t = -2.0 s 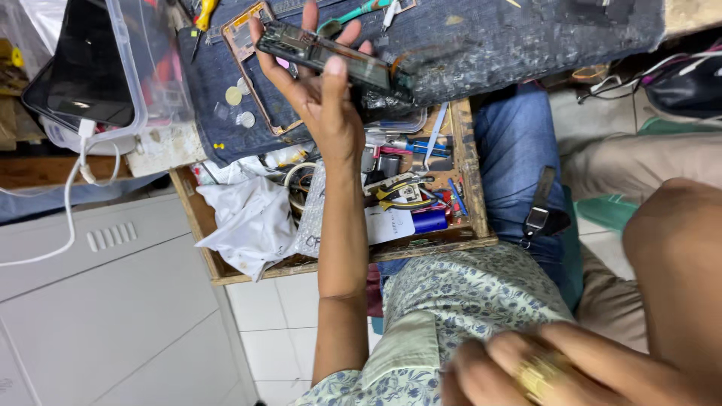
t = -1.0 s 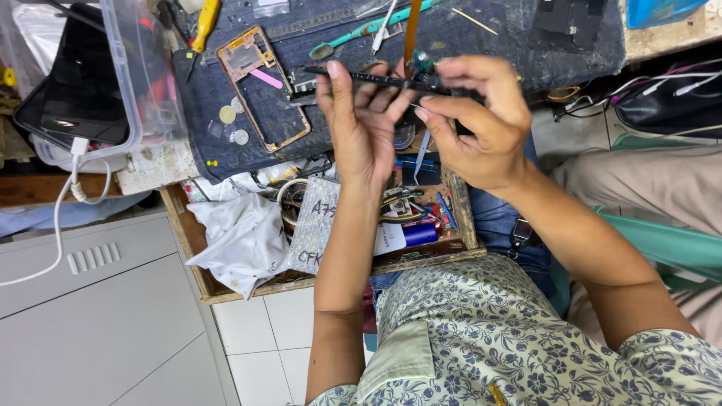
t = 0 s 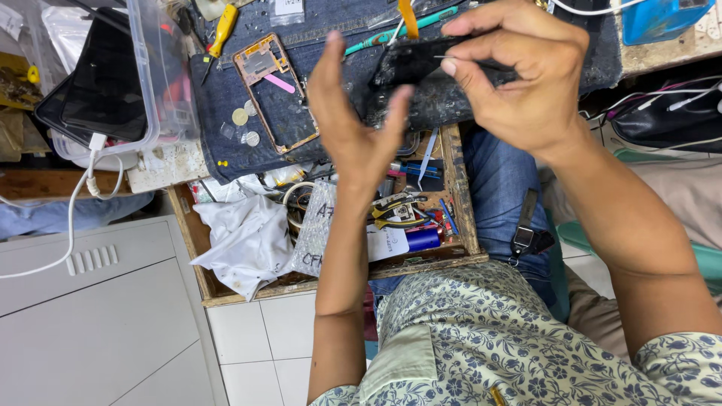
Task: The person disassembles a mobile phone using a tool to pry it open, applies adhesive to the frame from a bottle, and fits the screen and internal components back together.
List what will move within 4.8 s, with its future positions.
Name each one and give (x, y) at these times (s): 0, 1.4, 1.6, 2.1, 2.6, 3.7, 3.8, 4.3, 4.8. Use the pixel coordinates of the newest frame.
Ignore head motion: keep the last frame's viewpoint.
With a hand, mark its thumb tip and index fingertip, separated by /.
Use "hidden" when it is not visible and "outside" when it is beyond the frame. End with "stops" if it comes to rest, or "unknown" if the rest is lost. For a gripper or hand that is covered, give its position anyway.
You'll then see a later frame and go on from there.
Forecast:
black phone with orange flex cable: (434, 61) (424, 57) (423, 61) (427, 70) (421, 65) (429, 78) (427, 81) (427, 81) (413, 72)
thin metal pry blade: (443, 58) (451, 47) (449, 49) (453, 59) (444, 50) (455, 63) (454, 66) (453, 67) (425, 68)
left hand: (410, 90)/(343, 51) (458, 48)/(414, 26) (460, 50)/(415, 33) (461, 76)/(419, 44) (457, 65)/(410, 41) (463, 77)/(419, 54) (463, 79)/(420, 55) (462, 78)/(418, 55) (453, 72)/(408, 44)
right hand: (456, 63)/(457, 58) (469, 45)/(468, 39) (464, 56)/(467, 42) (474, 67)/(484, 59) (460, 68)/(459, 46) (471, 73)/(476, 58) (474, 74)/(478, 59) (477, 78)/(475, 53) (459, 66)/(456, 67)

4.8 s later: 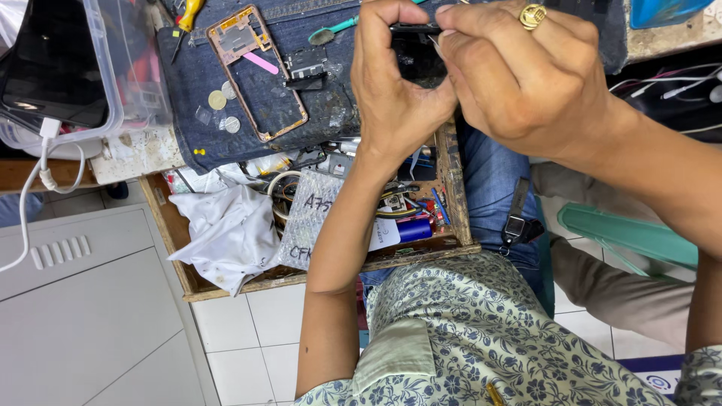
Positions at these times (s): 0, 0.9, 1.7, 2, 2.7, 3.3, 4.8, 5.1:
thin metal pry blade: (434, 41) (429, 37) (431, 38) (436, 39) (423, 47) (425, 51) (445, 53) (448, 54)
left hand: (459, 49)/(412, 15) (456, 47)/(413, 15) (460, 48)/(415, 22) (461, 58)/(417, 27) (410, 56)/(409, 43) stops
right hand: (471, 39)/(469, 39) (456, 35)/(456, 31) (457, 58)/(463, 42) (454, 49)/(466, 28) (442, 48)/(462, 40) (445, 63)/(461, 47) (468, 73)/(468, 55) (468, 66)/(476, 50)

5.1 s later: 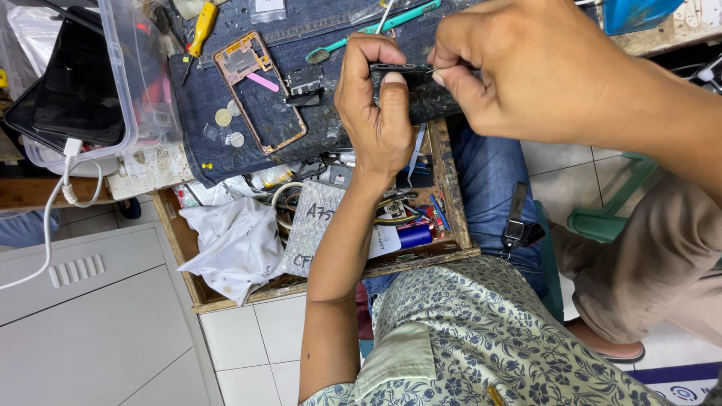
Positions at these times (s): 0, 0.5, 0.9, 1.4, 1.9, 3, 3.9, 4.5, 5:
thin metal pry blade: (432, 71) (424, 76) (424, 74) (422, 72) (421, 70) (431, 81) (431, 82) (425, 84) (433, 87)
left hand: (393, 76)/(395, 66) (390, 77)/(394, 67) (396, 77)/(397, 68) (392, 70)/(397, 58) (395, 76)/(397, 67) (398, 82)/(396, 70) (399, 87)/(395, 73) (409, 93)/(392, 78) (391, 82)/(380, 72)
right hand: (451, 81)/(457, 67) (443, 90)/(448, 77) (442, 91)/(446, 77) (433, 83)/(439, 63) (441, 83)/(447, 68) (453, 88)/(457, 77) (451, 89)/(458, 74) (446, 91)/(450, 76) (446, 96)/(454, 84)

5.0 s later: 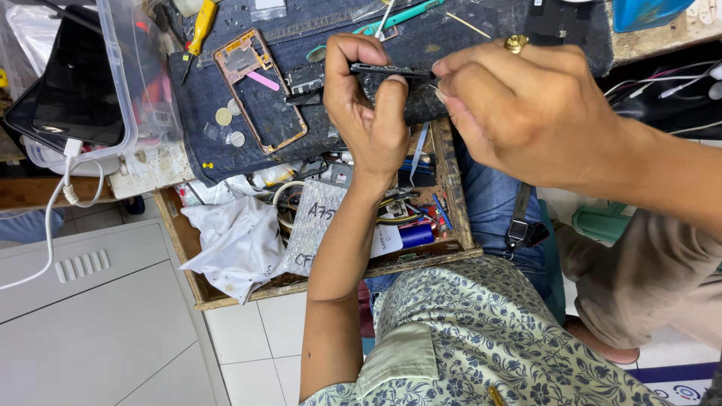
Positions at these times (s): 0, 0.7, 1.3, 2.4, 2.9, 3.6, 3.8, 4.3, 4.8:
black phone with orange flex cable: (391, 73) (392, 74) (390, 79) (378, 79) (378, 81) (380, 80) (379, 81) (383, 81) (391, 80)
thin metal pry blade: (433, 88) (426, 81) (425, 83) (433, 81) (422, 88) (418, 87) (418, 87) (422, 89) (430, 88)
left hand: (390, 81)/(379, 71) (396, 80)/(382, 73) (398, 82)/(380, 69) (384, 85)/(361, 65) (381, 86)/(360, 63) (383, 88)/(365, 66) (383, 88)/(365, 66) (389, 86)/(369, 65) (402, 85)/(379, 62)
right hand: (446, 97)/(454, 84) (445, 95)/(448, 82) (445, 84)/(452, 71) (445, 90)/(454, 76) (431, 97)/(441, 84) (435, 97)/(448, 88) (432, 93)/(444, 85) (436, 104)/(442, 93) (450, 94)/(457, 78)

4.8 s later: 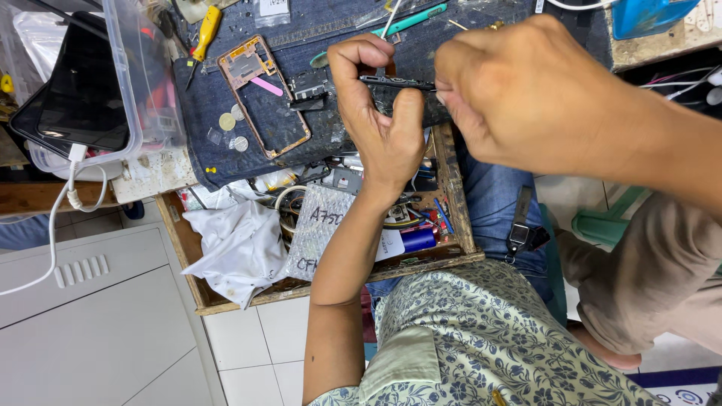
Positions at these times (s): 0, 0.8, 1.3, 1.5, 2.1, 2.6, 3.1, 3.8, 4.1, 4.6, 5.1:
black phone with orange flex cable: (396, 83) (397, 80) (389, 83) (390, 92) (388, 96) (386, 95) (380, 91) (387, 85) (386, 85) (369, 69) (370, 70)
thin metal pry blade: (434, 91) (435, 84) (442, 84) (433, 100) (428, 107) (427, 105) (426, 100) (495, 60) stops
left hand: (406, 89)/(384, 66) (413, 92)/(383, 56) (399, 96)/(372, 56) (397, 104)/(371, 61) (394, 110)/(370, 64) (401, 115)/(367, 62) (389, 108)/(358, 58) (388, 103)/(360, 47) (389, 100)/(360, 47) (381, 78)/(353, 34) (382, 74)/(355, 33)
right hand: (454, 97)/(461, 82) (461, 91)/(461, 73) (455, 94)/(470, 83) (446, 98)/(456, 94) (443, 108)/(449, 106) (437, 101)/(453, 102) (439, 100)/(450, 95) unknown

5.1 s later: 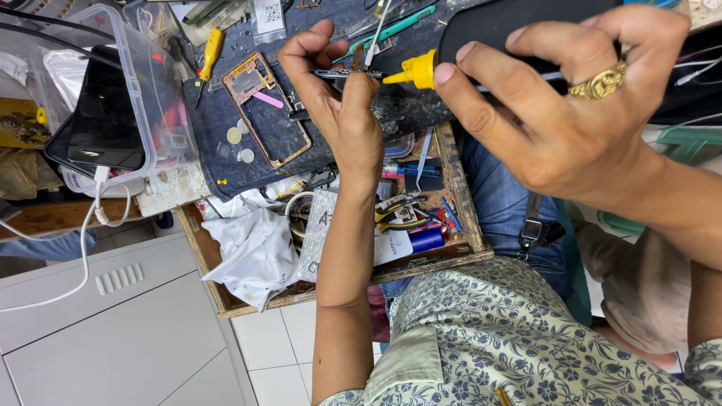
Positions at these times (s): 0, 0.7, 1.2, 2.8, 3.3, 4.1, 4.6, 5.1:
black phone with orange flex cable: (347, 76) (347, 76) (349, 75) (351, 82) (363, 86) (360, 87) (363, 90) (371, 90)
black bottle with yellow nozzle: (508, 47) (487, 104) (486, 108) (485, 113) hidden hidden hidden hidden
curved metal tweezers: (424, 157) (424, 157) (424, 157) (424, 157) (424, 157) (424, 157) (439, 144) (462, 125)
left hand: (359, 78)/(328, 42) (359, 80)/(326, 42) (357, 79)/(327, 41) (358, 81)/(327, 43) (356, 85)/(326, 44) (357, 82)/(336, 61) (363, 89)/(332, 53) (361, 109)/(331, 58)
right hand: (487, 99)/(467, 69) (482, 110)/(450, 64) (484, 122)/(453, 71) (473, 134)/(458, 83) unknown

